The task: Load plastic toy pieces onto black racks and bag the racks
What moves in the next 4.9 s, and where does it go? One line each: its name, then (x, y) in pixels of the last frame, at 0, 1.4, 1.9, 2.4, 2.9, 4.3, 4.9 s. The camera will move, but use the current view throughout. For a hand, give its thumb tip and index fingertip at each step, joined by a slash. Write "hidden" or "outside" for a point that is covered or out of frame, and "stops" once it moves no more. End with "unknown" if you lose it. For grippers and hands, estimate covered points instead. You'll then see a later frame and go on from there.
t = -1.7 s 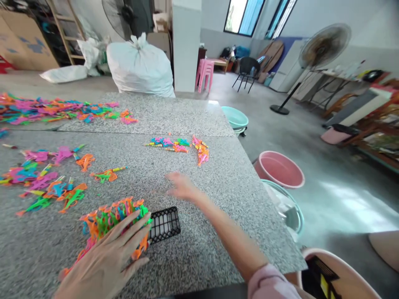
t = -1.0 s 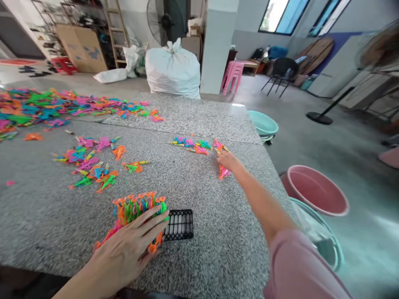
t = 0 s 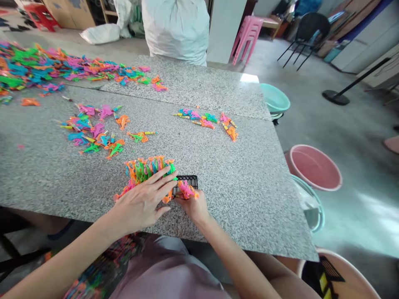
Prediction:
orange toy piece: (231, 132) (213, 149) (185, 179) (176, 173) (176, 173) hidden hidden
pink and orange toy piece: (225, 120) (225, 120) (225, 120) (225, 120) (228, 128) (179, 192) (182, 190)
left hand: (167, 203)/(179, 182) (163, 202)/(179, 184) (166, 201)/(179, 184) (163, 202)/(175, 182) (165, 200)/(180, 185) (167, 206)/(178, 192) (168, 206)/(179, 189)
right hand: (175, 199)/(176, 198) (219, 145)/(215, 147) (176, 181)/(175, 179) (195, 157)/(192, 151) (236, 135)/(235, 135) (181, 197)/(175, 200) (179, 195)/(178, 195)

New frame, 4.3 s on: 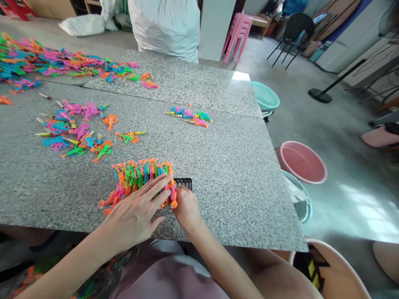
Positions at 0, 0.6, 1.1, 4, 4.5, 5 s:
pink and orange toy piece: (200, 123) (200, 123) (200, 123) (200, 123) (200, 123) (207, 140)
blue and pink toy piece: (178, 112) (178, 112) (178, 112) (178, 112) (177, 110) (187, 129)
blue and pink toy piece: (188, 114) (188, 114) (188, 114) (188, 114) (188, 114) (195, 125)
left hand: (161, 210)/(172, 194) (162, 209)/(173, 191) (162, 207)/(173, 184) (160, 199)/(173, 169) (193, 120)/(192, 115) unknown
right hand: (175, 199)/(170, 203) (174, 197)/(172, 197) (190, 202)/(189, 187) (238, 171)/(236, 166) (231, 160)/(238, 154) (242, 160)/(240, 156)

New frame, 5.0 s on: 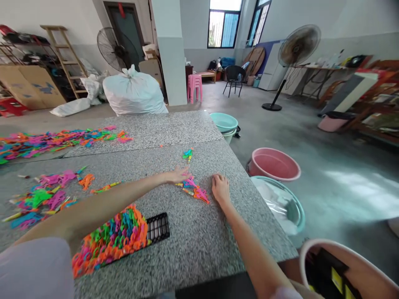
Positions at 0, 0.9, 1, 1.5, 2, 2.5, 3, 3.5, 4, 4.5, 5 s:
pink and orange toy piece: (177, 172) (197, 210) (203, 202) (152, 224) (143, 222) (143, 222) (143, 222) hidden hidden hidden hidden
blue and pink toy piece: (160, 168) (184, 202) (184, 202) (184, 202) (185, 200) (185, 199) (180, 212) (155, 244) (144, 247) hidden hidden
blue and pink toy piece: (166, 162) (183, 180) (183, 180) (183, 180) (183, 180) (183, 180) (183, 180) (183, 180) (183, 180) (184, 198) (168, 219)
right hand: (213, 181)/(212, 178) (208, 219)/(211, 218) (204, 218)/(206, 219) (153, 224)/(152, 225) (171, 204)/(168, 198) (189, 216)/(187, 213) (175, 228)/(178, 226) (155, 254)/(154, 252) (160, 224)/(162, 216) (185, 206)/(186, 204) (162, 226)/(163, 220)

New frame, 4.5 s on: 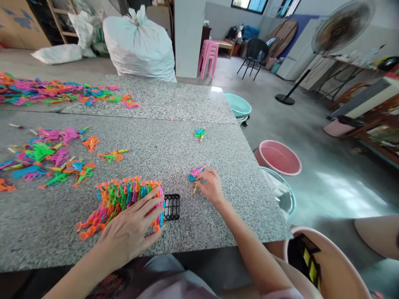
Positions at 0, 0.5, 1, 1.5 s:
blue and pink toy piece: (196, 174) (183, 191) (164, 192) (164, 195)
left hand: (156, 220)/(165, 209) (157, 221)/(165, 208) (156, 221)/(171, 202) (158, 224)/(170, 205)
right hand: (195, 182)/(196, 181) (173, 197)/(174, 192) (165, 197)/(162, 196) (200, 142)/(201, 140)

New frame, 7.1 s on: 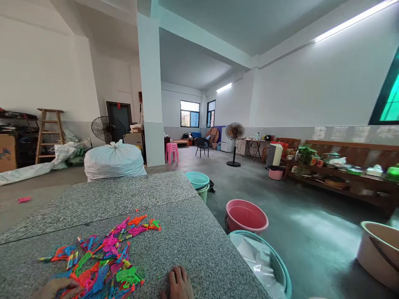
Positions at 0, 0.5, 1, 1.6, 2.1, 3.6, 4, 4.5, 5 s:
blue and pink toy piece: hidden hidden hidden (147, 283) outside outside stops
green toy piece: (128, 277) (128, 277) (128, 277) (128, 277) (128, 277) (125, 288) (148, 281) outside outside

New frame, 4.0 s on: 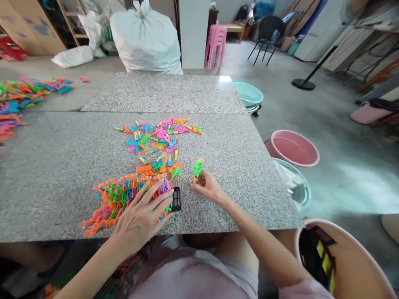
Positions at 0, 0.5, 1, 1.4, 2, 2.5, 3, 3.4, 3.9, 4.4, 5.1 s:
green toy piece: (198, 169) (185, 201) (172, 200) (169, 202) (169, 202) (169, 202) (169, 202) (169, 202) (169, 202) hidden hidden
orange and blue toy piece: hidden (175, 168) (175, 168) (183, 168) (206, 186) (179, 185) (174, 185) (171, 186) (170, 185) hidden hidden
orange and green toy piece: (175, 171) (175, 171) (175, 171) (175, 171) (175, 171) (175, 171) (175, 171) (175, 171) (180, 165) (185, 159) (188, 204)
left hand: (172, 210)/(175, 199) (168, 209)/(175, 197) (172, 211)/(176, 199) (171, 210)/(176, 200) (167, 210)/(173, 201) (168, 212)/(175, 201) (164, 210)/(171, 201) (165, 210)/(173, 201) (165, 211)/(173, 202) (169, 208)/(176, 194) (169, 209)/(173, 194)
right hand: (194, 182)/(195, 180) (178, 209)/(178, 206) (175, 207)/(173, 204) (190, 166)/(189, 167) (186, 178)/(187, 181) (174, 192)/(173, 187) (175, 187)/(170, 184) (171, 192)/(166, 187) (169, 151)/(161, 150) (188, 151)/(183, 151) (178, 211)/(177, 205)

